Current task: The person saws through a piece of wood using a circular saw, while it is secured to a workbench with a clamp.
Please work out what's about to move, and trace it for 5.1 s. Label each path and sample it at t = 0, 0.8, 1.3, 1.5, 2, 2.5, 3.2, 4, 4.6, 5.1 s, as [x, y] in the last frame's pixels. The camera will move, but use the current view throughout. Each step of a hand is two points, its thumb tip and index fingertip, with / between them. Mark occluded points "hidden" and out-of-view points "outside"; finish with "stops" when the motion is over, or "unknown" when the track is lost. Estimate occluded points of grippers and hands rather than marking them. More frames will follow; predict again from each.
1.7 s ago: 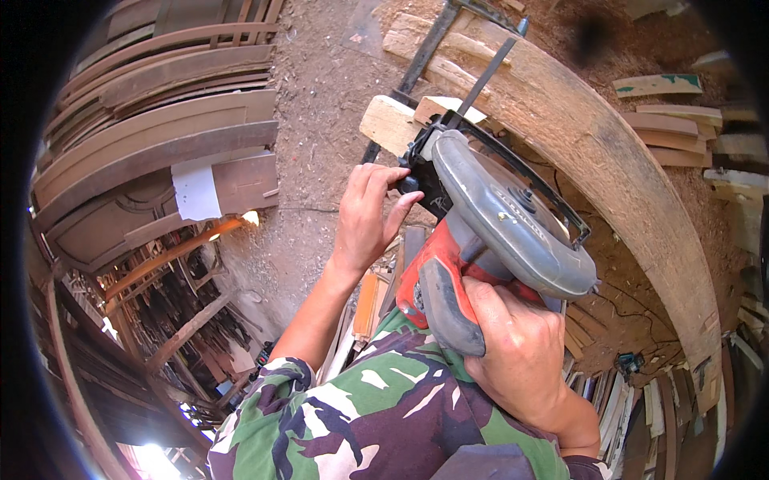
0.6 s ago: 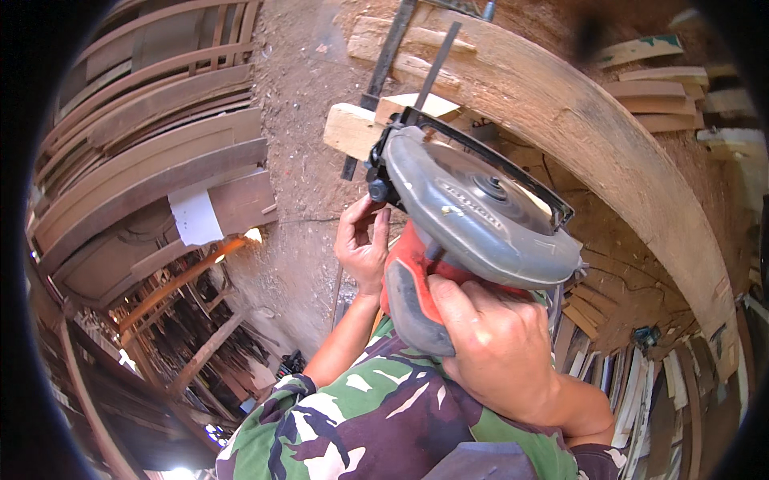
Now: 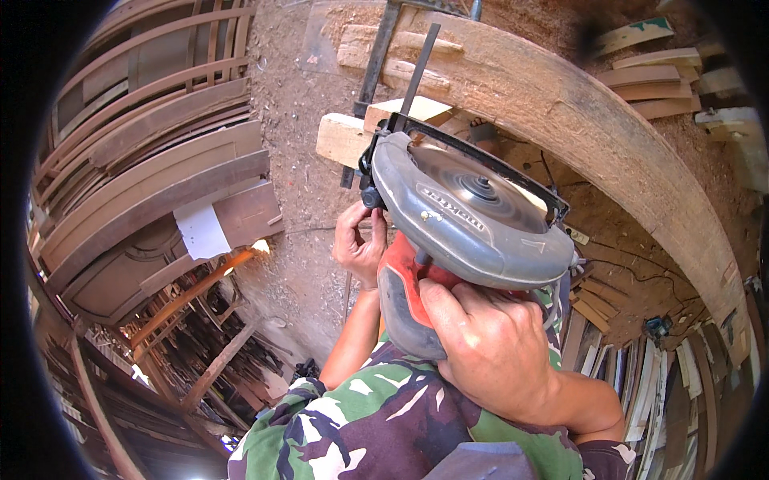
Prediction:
left hand: [378, 214]/[369, 205] [379, 211]/[365, 201] [371, 212]/[367, 205] [371, 211]/[367, 205] [370, 211]/[365, 206] [367, 211]/[363, 205] [360, 209]/[358, 205] stops
right hand: [456, 333]/[431, 287] [456, 333]/[431, 286] [441, 312]/[436, 295] [444, 313]/[441, 304] [454, 330]/[432, 295] [449, 323]/[423, 288] [446, 324]/[418, 283] [444, 323]/[416, 282] [445, 325]/[416, 280] [436, 309]/[419, 289]

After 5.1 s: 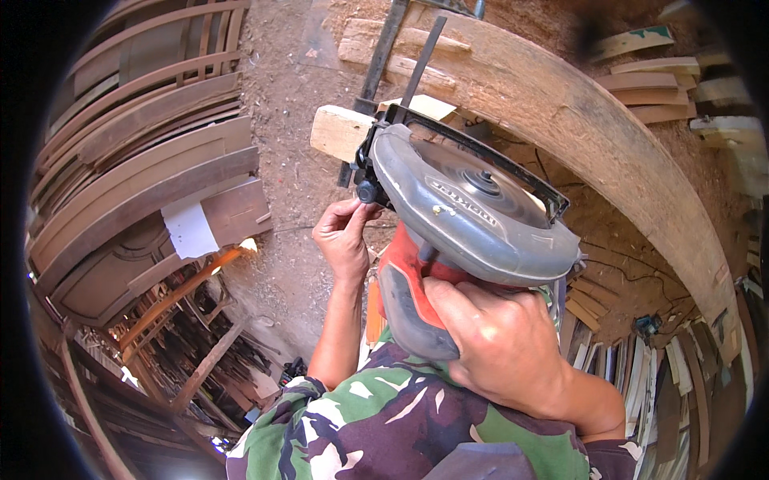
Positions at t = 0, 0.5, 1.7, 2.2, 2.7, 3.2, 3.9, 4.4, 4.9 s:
red and grey circular saw with wooden guide fence: [451, 222] [452, 220] [453, 218] [452, 219] [452, 215] [454, 213] [472, 225] [464, 214] [460, 224]
left hand: [362, 206]/[360, 203] [365, 207]/[361, 200] [377, 214]/[386, 202] [370, 209]/[373, 182] [373, 205]/[369, 176] [367, 205]/[357, 176] [400, 192]/[406, 186] [387, 179]/[393, 181] [374, 192]/[377, 189]
right hand: [451, 317]/[435, 297] [451, 315]/[435, 295] [456, 318]/[437, 291] [461, 331]/[438, 288] [449, 333]/[437, 285] [464, 330]/[442, 284] [474, 310]/[480, 279] [475, 315]/[468, 280] [474, 331]/[453, 291]

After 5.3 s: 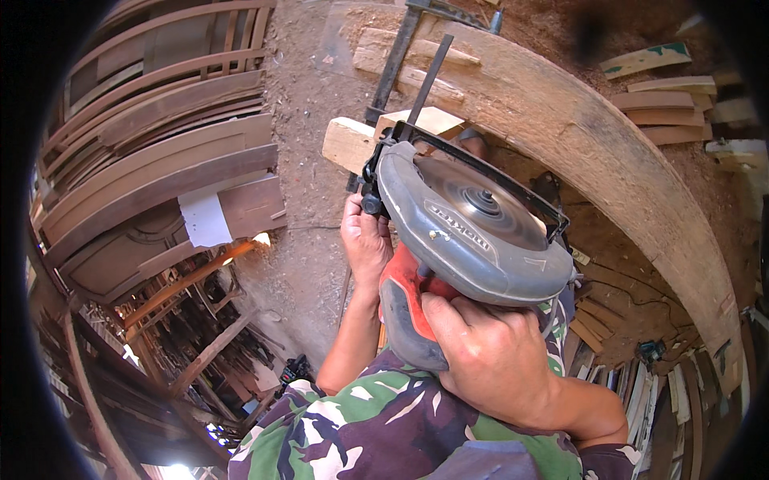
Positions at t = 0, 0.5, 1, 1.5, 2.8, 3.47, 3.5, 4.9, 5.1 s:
red and grey circular saw with wooden guide fence: [449, 236] [444, 233] [439, 230] [434, 227] [418, 219] [410, 214] [409, 214] [379, 199] [371, 194]
left hand: [370, 199]/[374, 196] [366, 195]/[370, 194] [361, 193]/[364, 190] [358, 190]/[359, 189] [349, 186]/[351, 185] [345, 183]/[347, 182] [344, 183]/[346, 182] [319, 174]/[324, 171] [317, 171]/[324, 167]
right hand: [447, 328]/[435, 309] [447, 334]/[426, 299] [442, 334]/[428, 307] [435, 332]/[419, 301] [413, 322]/[391, 283] [396, 302]/[387, 289] [395, 302]/[386, 288] [359, 282]/[349, 267] [349, 278]/[339, 256]

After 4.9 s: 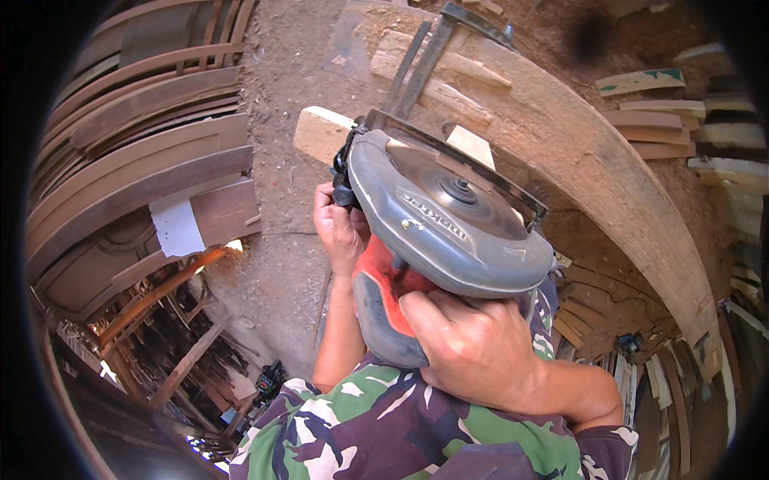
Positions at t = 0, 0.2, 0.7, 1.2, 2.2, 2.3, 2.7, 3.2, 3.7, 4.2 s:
red and grey circular saw with wooden guide fence: [423, 228] [413, 221] [335, 172] [308, 301] [335, 292] [326, 270] [304, 233] [261, 235] [201, 166] [210, 34]
left hand: [338, 191]/[343, 188] [335, 188]/[341, 183] [332, 199]/[337, 192] [350, 272]/[354, 262] [328, 288]/[333, 278] [320, 269]/[325, 259] [284, 220]/[292, 210] [244, 184]/[255, 169] [197, 104]/[210, 93] outside
right hand: [424, 323]/[415, 309] [412, 319]/[400, 297] [296, 251]/[292, 228] [332, 413]/[332, 403] [349, 388]/[329, 370] [328, 364]/[313, 347] [274, 313]/[268, 298] [232, 299]/[224, 282] [166, 228]/[160, 212] [138, 96]/[144, 77]

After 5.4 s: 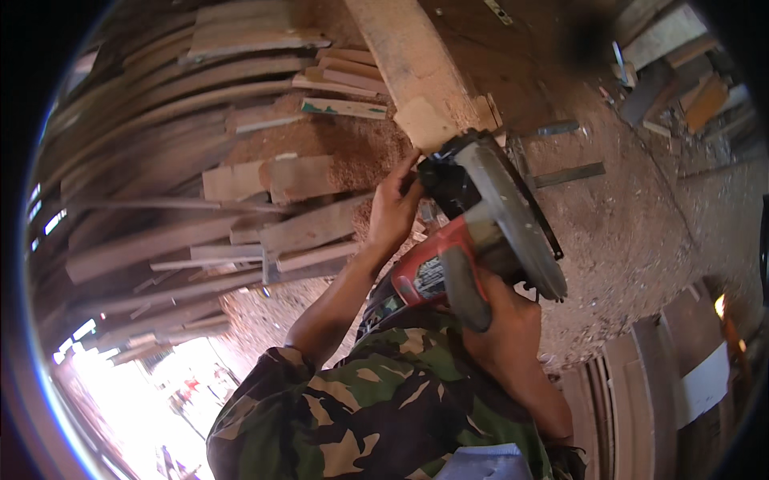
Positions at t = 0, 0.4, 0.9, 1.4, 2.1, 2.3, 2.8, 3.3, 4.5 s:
red and grey circular saw with wooden guide fence: [475, 228] [475, 212] [481, 204] [467, 194] [458, 184] [460, 181] [459, 175] [458, 167] [453, 141]
left hand: [419, 182]/[415, 152] [435, 156]/[438, 130] [438, 149]/[442, 125] [426, 135]/[430, 114] [418, 123]/[427, 111] [422, 121]/[432, 111] [420, 116]/[430, 107] [421, 108]/[431, 97] [424, 88]/[434, 84]
right hand: [462, 310]/[471, 270] [442, 264]/[463, 244] [442, 253]/[461, 234] [426, 257]/[446, 232] [407, 249]/[433, 210] [410, 243]/[435, 214] [412, 235]/[434, 208] [409, 227]/[431, 200] [405, 196]/[423, 168]

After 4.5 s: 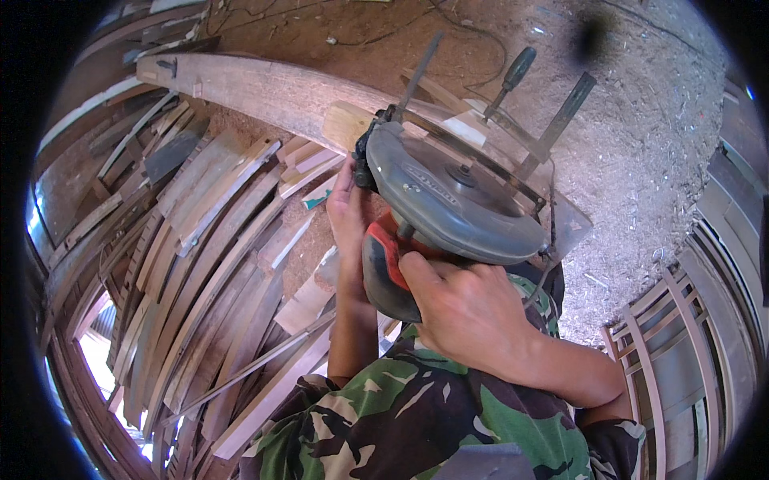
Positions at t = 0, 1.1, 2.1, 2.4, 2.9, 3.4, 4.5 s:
red and grey circular saw with wooden guide fence: [435, 206] [346, 159] [506, 308] [510, 264] [494, 231] [479, 229] [463, 218]
left hand: [368, 170]/[373, 152] [299, 154]/[306, 130] [430, 283]/[405, 258] [436, 222]/[415, 193] [416, 200]/[399, 174] [398, 195]/[389, 169] [396, 194]/[398, 171]
right hand: [433, 308]/[427, 281] [316, 218]/[313, 197] [524, 380]/[514, 369] [525, 347]/[524, 330] [499, 325]/[496, 298] [484, 324]/[482, 308] [462, 305]/[460, 296]

